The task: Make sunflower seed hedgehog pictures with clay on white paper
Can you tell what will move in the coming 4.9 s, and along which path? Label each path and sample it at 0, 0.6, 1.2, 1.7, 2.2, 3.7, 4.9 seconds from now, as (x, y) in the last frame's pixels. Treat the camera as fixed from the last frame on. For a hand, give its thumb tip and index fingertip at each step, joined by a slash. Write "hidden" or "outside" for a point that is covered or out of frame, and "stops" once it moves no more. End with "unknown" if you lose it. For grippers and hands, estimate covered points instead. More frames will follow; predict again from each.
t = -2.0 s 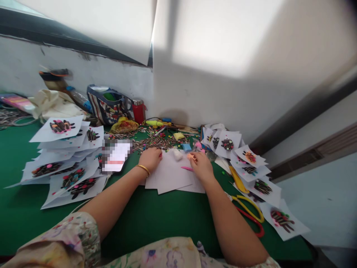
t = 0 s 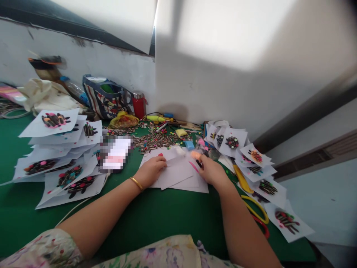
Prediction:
black pen: (200, 164) (203, 158) (184, 175) (181, 178) (180, 178) (183, 174) (185, 172)
left hand: (162, 167)/(167, 169) (162, 177)/(164, 170) stops
right hand: (203, 169)/(199, 162) (196, 158)/(195, 154) (172, 177)/(170, 177) (170, 179)/(168, 181) (170, 179)/(168, 181) (174, 177)/(172, 179) (174, 172)/(173, 174)

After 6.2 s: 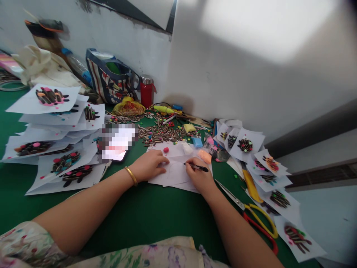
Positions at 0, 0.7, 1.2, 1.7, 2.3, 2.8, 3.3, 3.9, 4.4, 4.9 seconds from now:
black pen: (196, 167) (193, 172) (199, 168) (201, 165) (201, 165) (201, 165) (201, 165) (192, 172) stops
right hand: (188, 164)/(186, 165) (181, 173)/(180, 175) (190, 170)/(188, 174) (194, 166)/(193, 169) (194, 165)/(193, 169) (194, 165)/(193, 168) (194, 165)/(192, 169) (181, 171)/(178, 172) stops

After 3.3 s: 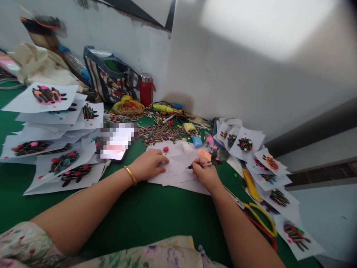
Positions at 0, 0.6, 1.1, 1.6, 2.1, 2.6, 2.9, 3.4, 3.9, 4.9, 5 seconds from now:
black pen: (201, 165) (192, 172) (191, 172) (191, 173) (189, 173) (191, 172) (190, 173) (190, 173) (192, 171) (194, 171) (192, 174)
right hand: (194, 165)/(192, 168) (180, 171)/(178, 171) (180, 171)/(178, 173) (179, 172)/(177, 173) (178, 172)/(175, 173) (179, 171)/(176, 171) (178, 171)/(176, 172) (178, 171)/(175, 173) (179, 169)/(177, 168) (183, 172)/(180, 174) (181, 174)/(178, 176)

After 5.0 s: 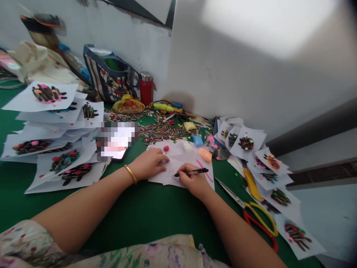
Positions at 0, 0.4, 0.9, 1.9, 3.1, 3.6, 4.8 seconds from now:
black pen: (192, 173) (189, 174) (191, 172) (195, 169) (196, 168) (198, 167) (200, 165)
right hand: (181, 173)/(178, 175) (178, 174)/(175, 176) (181, 172)/(177, 173) (185, 170)/(182, 172) (187, 170)/(183, 172) (190, 168)/(186, 170) (191, 168)/(188, 170)

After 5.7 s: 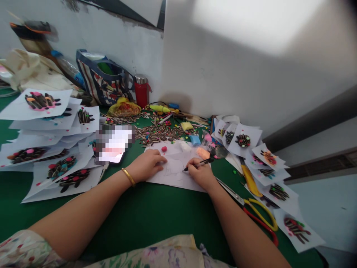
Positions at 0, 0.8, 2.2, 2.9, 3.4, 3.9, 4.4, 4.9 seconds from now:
black pen: (199, 164) (191, 167) stops
right hand: (190, 166)/(187, 169) (182, 165)/(177, 164) (179, 168)/(173, 167) stops

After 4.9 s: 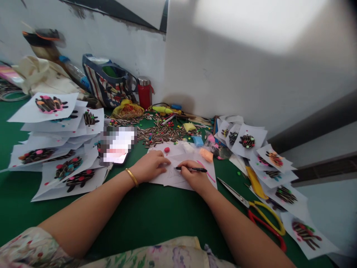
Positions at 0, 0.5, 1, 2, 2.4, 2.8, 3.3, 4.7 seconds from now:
right hand: (184, 168)/(178, 167) (184, 169)/(178, 169) (184, 170)/(178, 170) (187, 171)/(181, 173) (187, 173)/(181, 174) (186, 171)/(180, 172) (186, 170)/(180, 170) (183, 166)/(178, 164)

